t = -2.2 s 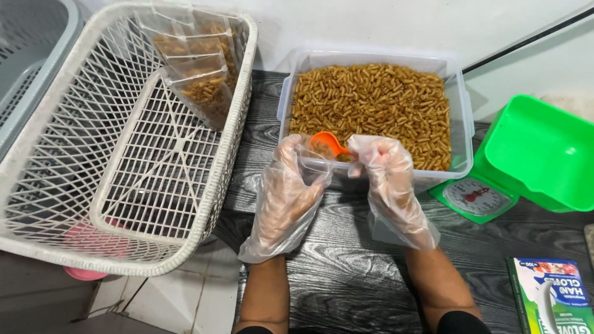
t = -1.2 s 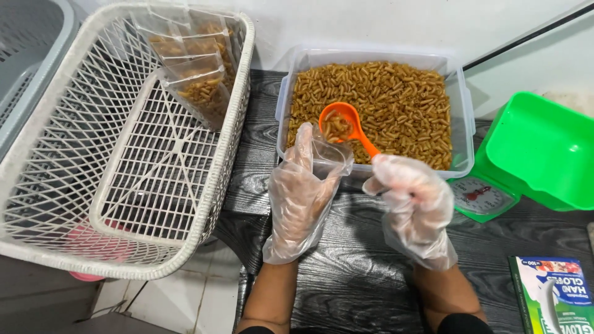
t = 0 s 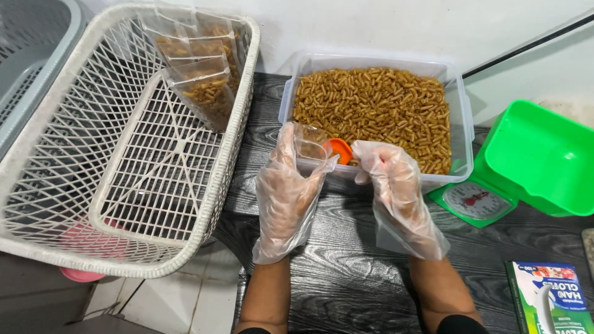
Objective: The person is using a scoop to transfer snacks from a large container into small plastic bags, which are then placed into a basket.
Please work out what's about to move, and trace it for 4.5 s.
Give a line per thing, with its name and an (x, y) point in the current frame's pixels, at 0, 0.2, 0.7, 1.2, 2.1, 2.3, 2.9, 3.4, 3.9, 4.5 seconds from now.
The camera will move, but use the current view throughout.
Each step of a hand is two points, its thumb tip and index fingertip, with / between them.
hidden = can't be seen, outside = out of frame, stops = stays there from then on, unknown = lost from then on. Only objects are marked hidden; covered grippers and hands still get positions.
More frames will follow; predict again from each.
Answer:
orange plastic scoop: (343, 152) (335, 151) (383, 126) (353, 142) (409, 160) (373, 156) (357, 141) (373, 134) (358, 134) (405, 103)
small clear plastic snack bag: (312, 151) (312, 151) (335, 155) (333, 161) (318, 153) (317, 155) (318, 155) (332, 158) (329, 161) (313, 152)
left hand: (338, 162)/(288, 121) (337, 163)/(288, 120) (351, 160)/(306, 125) (349, 163)/(304, 126) (341, 161)/(292, 120) (342, 163)/(291, 123) (343, 164)/(294, 122) (355, 167)/(307, 126) (356, 168)/(308, 125) (336, 162)/(289, 120)
right hand: (361, 147)/(359, 157) (371, 142)/(359, 149) (457, 146)/(426, 136) (379, 216)/(373, 197) (428, 149)/(421, 148) (391, 150)/(389, 151) (416, 132)/(394, 140) (427, 177)/(411, 157) (377, 208)/(376, 188) (401, 117)/(402, 119)

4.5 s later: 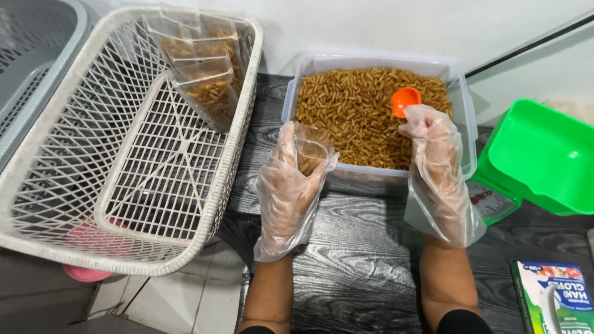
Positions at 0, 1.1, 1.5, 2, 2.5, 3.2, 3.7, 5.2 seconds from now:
orange plastic scoop: (406, 103) (422, 80) (409, 76) (396, 73) (356, 106) (374, 95) (388, 86) hidden
right hand: (401, 117)/(402, 118) (428, 103)/(430, 105) (385, 128)/(387, 128) (390, 109)/(389, 102) (379, 133)/(377, 128) (405, 154)/(412, 150) (408, 122)/(410, 124) (423, 163)/(429, 166)

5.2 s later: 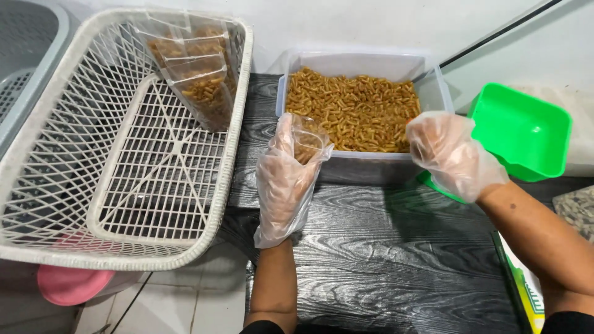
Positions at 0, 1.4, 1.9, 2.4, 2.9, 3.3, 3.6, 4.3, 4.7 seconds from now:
orange plastic scoop: hidden (371, 119) (355, 110) (362, 110) (352, 120) (366, 104) (396, 111) (358, 121) (356, 114)
small clear plastic snack bag: (309, 142) (309, 143) (316, 142) (324, 144) (324, 146) (315, 138) (301, 153) (315, 147) (317, 147)
left hand: (332, 152)/(285, 111) (333, 150)/(285, 111) (341, 152)/(294, 110) (347, 151)/(301, 109) (351, 151)/(304, 108) (347, 145)/(300, 109) (323, 148)/(280, 107) (328, 146)/(289, 109) (341, 146)/(288, 111)
right hand: (412, 143)/(417, 146) (392, 113)/(393, 119) (377, 106)/(379, 106) (399, 116)/(408, 113) (377, 169)/(378, 148) (398, 168)/(398, 147) (414, 114)/(405, 117) (391, 105)/(395, 113) (387, 126)/(396, 126)

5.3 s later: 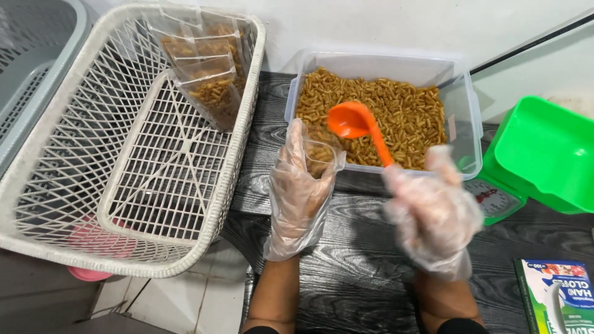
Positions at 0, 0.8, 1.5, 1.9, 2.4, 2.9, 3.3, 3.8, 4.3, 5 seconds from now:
orange plastic scoop: (368, 125) (378, 131) (353, 136) (359, 126) (393, 129) (392, 137) stops
small clear plastic snack bag: (321, 156) (322, 158) (324, 159) (323, 158) (317, 165) (375, 183) (371, 203) (376, 219) (387, 223) (402, 222)
left hand: (346, 161)/(296, 118) (347, 159)/(294, 120) (352, 162)/(299, 122) (352, 164)/(298, 116) (345, 175)/(305, 122) (390, 188)/(351, 143) (395, 223)/(341, 169) (394, 252)/(392, 219) (374, 256)/(378, 245) (358, 234)/(352, 229)
right hand: (384, 195)/(388, 177) (420, 123)/(418, 120) (376, 210)/(380, 172) (406, 206)/(396, 170) (422, 162)/(414, 148) (404, 211)/(409, 164) (394, 204)/(391, 199) (386, 227)/(390, 211) (405, 213)/(409, 215) (441, 197)/(449, 213)

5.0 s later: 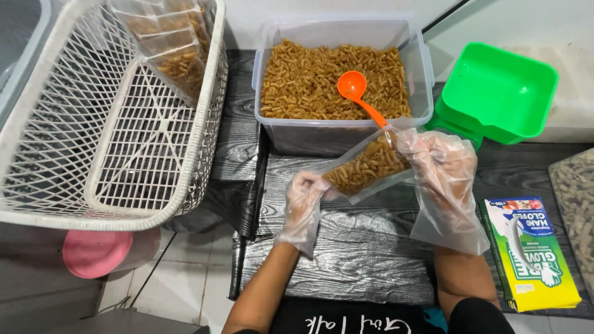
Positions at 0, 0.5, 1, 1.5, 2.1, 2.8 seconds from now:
small clear plastic snack bag: (368, 165) (364, 166) (372, 162) (391, 159) (392, 155) (389, 160)
left hand: (328, 181)/(324, 179) (324, 182)/(328, 183) (337, 173)/(338, 170) (359, 183)/(356, 173) (356, 181)/(356, 175) (358, 173)/(357, 169)
right hand: (399, 136)/(408, 151) (397, 142)/(407, 161) (415, 139)/(422, 160) (438, 137)/(444, 157) (442, 127)/(448, 144) (439, 138)/(440, 146)

